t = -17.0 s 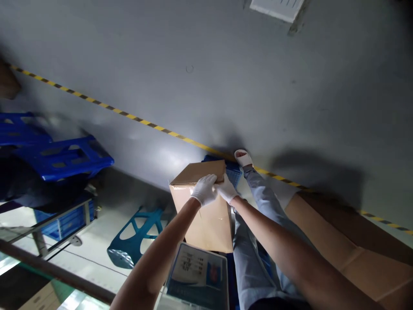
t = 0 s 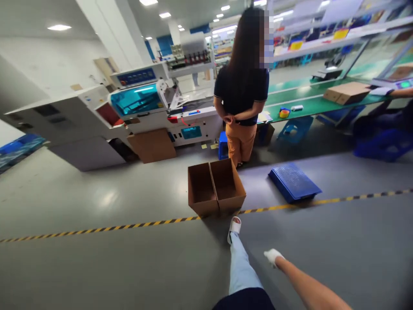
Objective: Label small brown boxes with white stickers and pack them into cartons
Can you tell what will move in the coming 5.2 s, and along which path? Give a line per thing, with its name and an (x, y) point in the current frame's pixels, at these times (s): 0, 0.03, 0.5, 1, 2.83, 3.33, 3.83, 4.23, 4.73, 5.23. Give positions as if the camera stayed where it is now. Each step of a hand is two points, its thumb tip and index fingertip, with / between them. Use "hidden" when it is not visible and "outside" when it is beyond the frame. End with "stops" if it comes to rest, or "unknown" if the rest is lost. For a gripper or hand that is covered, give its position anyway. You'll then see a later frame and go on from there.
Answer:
open empty brown carton: (227, 185) (227, 185) (238, 177) (248, 171) hidden (305, 134) stops
block of nine small brown boxes: (347, 92) (347, 92) (347, 92) (347, 92) (347, 92) (347, 92) (347, 92) (348, 87) (346, 91) (333, 90)

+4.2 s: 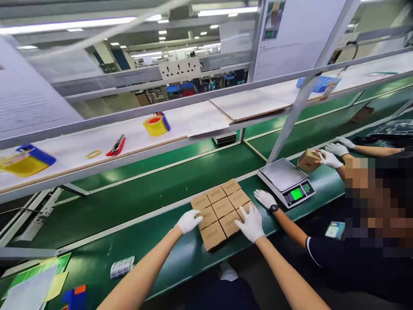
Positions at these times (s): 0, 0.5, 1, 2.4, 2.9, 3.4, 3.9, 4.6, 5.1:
block of nine small brown boxes: (222, 210) (223, 216) (197, 232) (167, 242) (162, 242) stops
sheet of white stickers: (122, 267) (122, 267) (122, 267) hidden (122, 277) (61, 289) (52, 306) (57, 308) (52, 304)
left hand: (201, 218)/(202, 215) (229, 190)/(229, 188) (204, 204)/(206, 201) (125, 250)/(126, 247) (115, 268)/(115, 272) (32, 302)/(34, 294) (35, 301)/(41, 297) (34, 305)/(45, 301) (36, 299)/(39, 304)
right hand: (237, 221)/(241, 208) (233, 209)/(239, 197) (204, 226)/(213, 213) (184, 216)/(192, 212) (143, 266)/(157, 257) (50, 293)/(59, 279) (42, 298)/(43, 297) (50, 293)/(55, 291) (49, 285)/(45, 287)

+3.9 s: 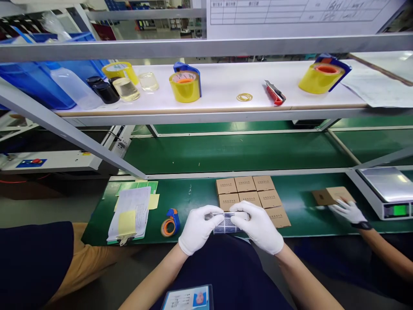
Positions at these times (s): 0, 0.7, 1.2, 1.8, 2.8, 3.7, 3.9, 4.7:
sheet of white stickers: (225, 223) (226, 226) (222, 221) (220, 220) (205, 210) (205, 208) (204, 210) (205, 213)
small white sticker: hidden hidden hidden (221, 188) (226, 181) stops
left hand: (222, 216)/(224, 215) (223, 219)/(223, 218) (220, 214)/(220, 219) (219, 211)/(219, 221) (203, 202)/(205, 200) (202, 200)/(205, 200) (202, 202)/(204, 201) (202, 207)/(205, 204)
right hand: (234, 217)/(230, 216) (231, 215)/(230, 214) (232, 208)/(227, 208) (224, 207)/(221, 188) (229, 177)/(226, 170) (229, 179)/(231, 171) (240, 183)/(238, 185) (232, 195)/(230, 198)

